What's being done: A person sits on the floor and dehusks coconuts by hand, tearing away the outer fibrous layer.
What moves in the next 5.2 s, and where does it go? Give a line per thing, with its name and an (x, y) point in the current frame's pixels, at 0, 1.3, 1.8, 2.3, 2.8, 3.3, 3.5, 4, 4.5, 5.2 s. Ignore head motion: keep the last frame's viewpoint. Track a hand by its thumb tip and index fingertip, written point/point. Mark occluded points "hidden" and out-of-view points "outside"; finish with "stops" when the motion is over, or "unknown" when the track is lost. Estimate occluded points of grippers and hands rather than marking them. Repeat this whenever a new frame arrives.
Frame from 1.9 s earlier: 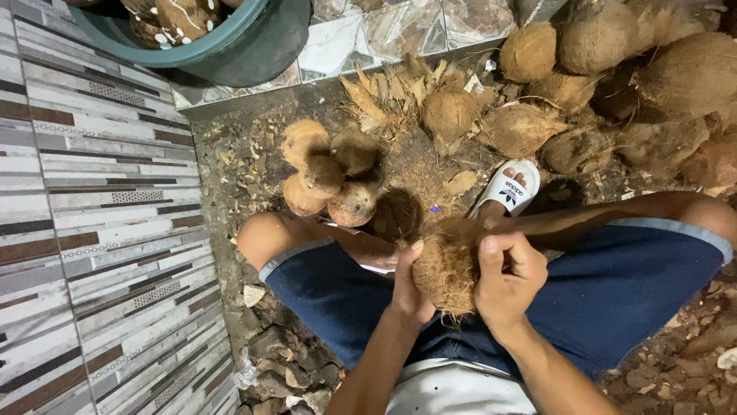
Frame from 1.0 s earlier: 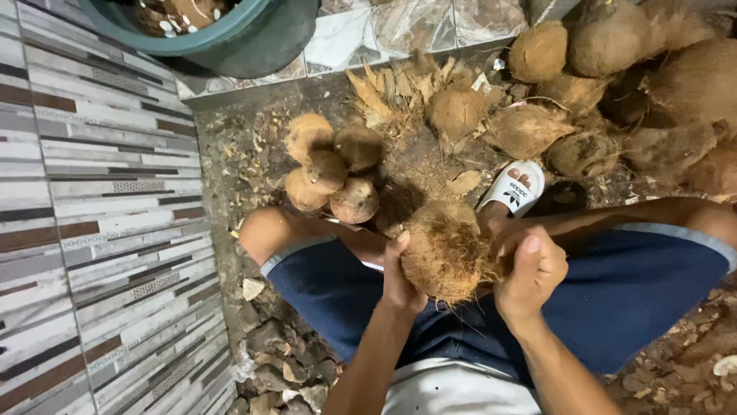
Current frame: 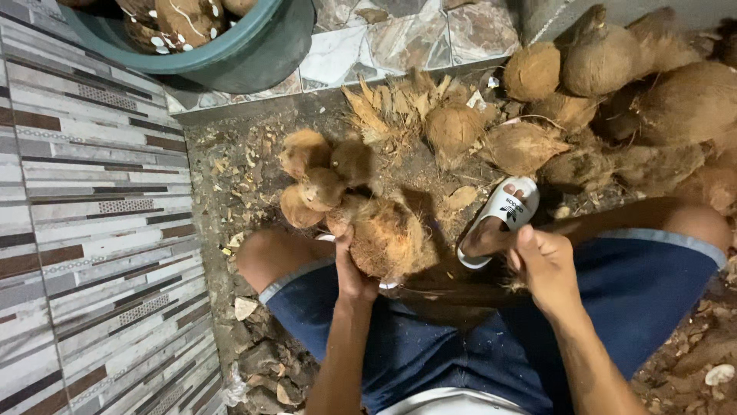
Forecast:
brown fibrous coconut: (386, 242) hidden (386, 246) (400, 247) (419, 248) (460, 272) (468, 293) (475, 313) (476, 312) (467, 311)
tuft of coconut husk fibre: (514, 277) (424, 86) hidden hidden hidden hidden hidden hidden hidden hidden
right hand: (526, 230)/(524, 281) (434, 89)/(431, 90) (388, 109)/(421, 75) (415, 93)/(446, 68) (460, 200)/(419, 208) (524, 270)/(497, 247) (542, 293)/(503, 285) (531, 323)/(498, 334) (530, 280)/(520, 333) (507, 287)/(506, 331)

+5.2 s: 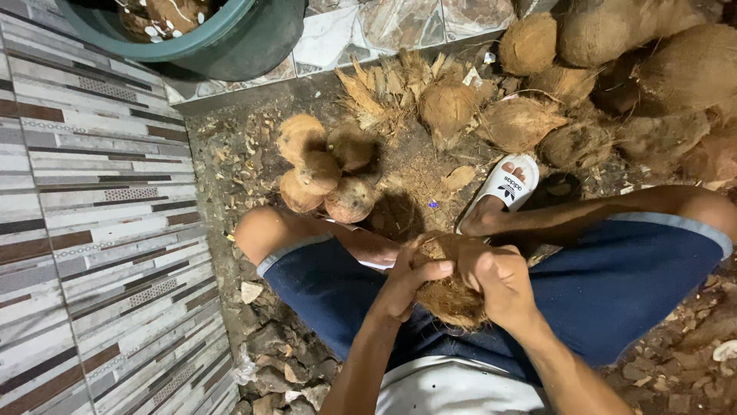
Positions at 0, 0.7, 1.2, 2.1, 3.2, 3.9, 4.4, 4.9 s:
brown fibrous coconut: (451, 284) (447, 278) (458, 284) (450, 276) (453, 284) (417, 289) (395, 260) (392, 236)
tuft of coconut husk fibre: hidden hidden (485, 284) (489, 278) (498, 238) (599, 213) (480, 241) (450, 174)
left hand: (466, 256)/(444, 226) (457, 262)/(435, 230) (461, 262)/(440, 238) (455, 249)/(437, 226) (436, 272)/(436, 238) (382, 277)/(401, 248) (340, 213)/(381, 209) (349, 259)/(351, 213)
right hand: (485, 257)/(488, 301) (503, 272)/(477, 300) (527, 217)/(517, 278) (540, 214)/(523, 271) (601, 183)/(569, 234) (675, 194)/(631, 238) (481, 201)/(475, 241) (456, 208)/(453, 162)

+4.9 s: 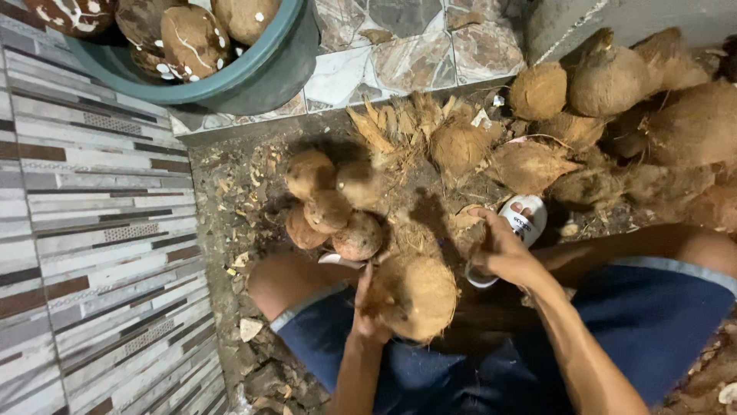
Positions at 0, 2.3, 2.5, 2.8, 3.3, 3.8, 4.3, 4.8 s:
brown fibrous coconut: (415, 297) hidden hidden (425, 286) (480, 303) (490, 321) (491, 340) (494, 342)
right hand: (477, 267)/(473, 217) (420, 147)/(435, 137) (434, 211)/(419, 203) (463, 286)/(439, 248) (546, 326)/(512, 271) (560, 379)/(531, 288) (573, 360)/(529, 381) (569, 324)/(552, 387)

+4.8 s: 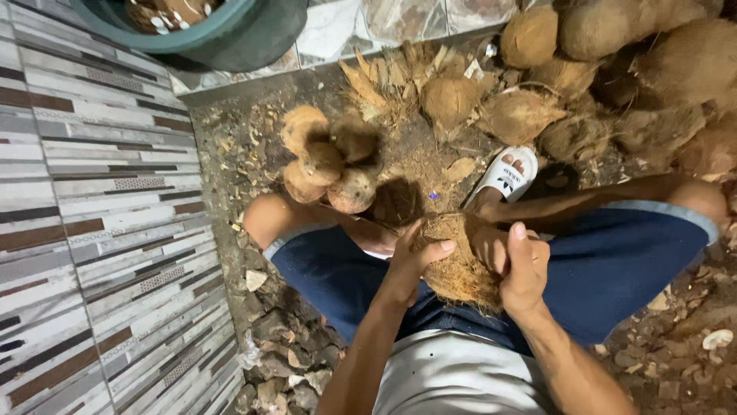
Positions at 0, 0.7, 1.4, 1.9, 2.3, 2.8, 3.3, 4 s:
brown fibrous coconut: (458, 259) (445, 260) (454, 254) (464, 249) (465, 244) (461, 243) (464, 232) (417, 229)
tuft of coconut husk fibre: hidden hidden hidden hidden hidden hidden (535, 199) (502, 189)
left hand: (449, 246)/(427, 230) (438, 232)/(444, 208) (450, 223)/(445, 197) (467, 222)/(456, 193) (453, 216)/(451, 193) (442, 214)/(447, 200) (449, 214)/(451, 196) (396, 211)/(405, 196)
right hand: (510, 223)/(498, 282) (481, 317)/(461, 291) (487, 267)/(467, 246) (492, 239)/(482, 252) (521, 228)/(488, 226) (479, 258)/(480, 256) (565, 174)/(556, 185) (480, 202)/(484, 177)

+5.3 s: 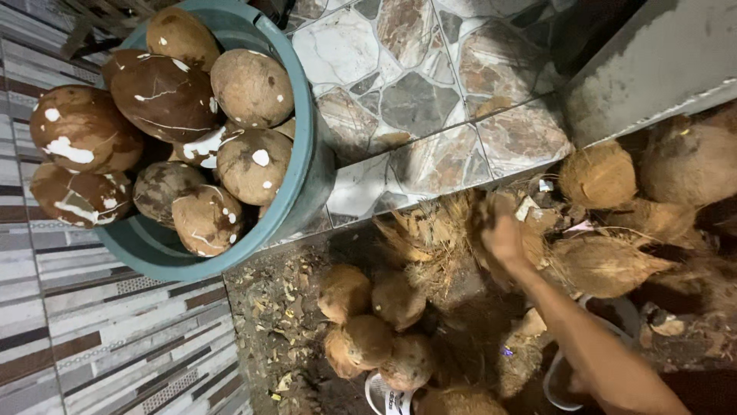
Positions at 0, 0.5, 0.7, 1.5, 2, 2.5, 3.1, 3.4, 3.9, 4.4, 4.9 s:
right hand: (480, 225)/(487, 210) (438, 231)/(471, 200) (438, 232)/(459, 204) outside outside outside outside outside outside outside outside

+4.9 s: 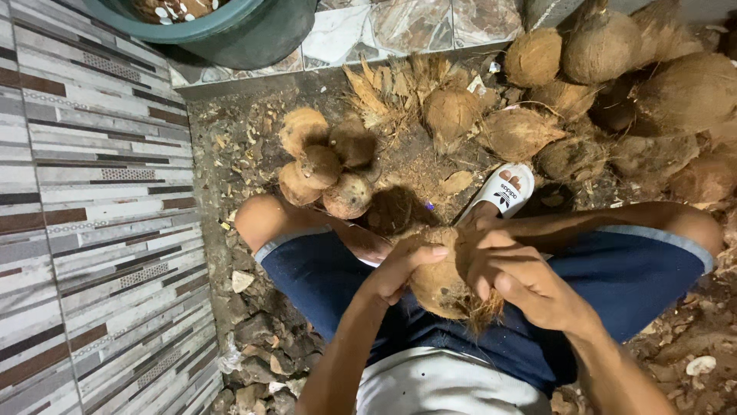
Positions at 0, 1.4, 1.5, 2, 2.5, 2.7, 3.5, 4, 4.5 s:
brown fibrous coconut: (449, 274) (456, 275) (454, 273) (453, 280) (454, 279) (453, 280) (452, 274) (464, 238) (470, 263)
left hand: (461, 253)/(455, 266) (448, 228)/(454, 270) (451, 228)/(456, 269) (446, 240)/(451, 264) (452, 247)/(460, 253) (461, 251)/(466, 255) (439, 245)/(449, 252) (437, 242)/(448, 237) (374, 222)/(427, 227)
right hand: (495, 290)/(484, 315) (480, 273)/(474, 276) (486, 260)/(480, 268) (470, 316)/(471, 294) (497, 271)/(482, 295) (485, 276)/(485, 311) (475, 307)/(468, 297) (462, 296)/(521, 214) (480, 282)/(477, 228)

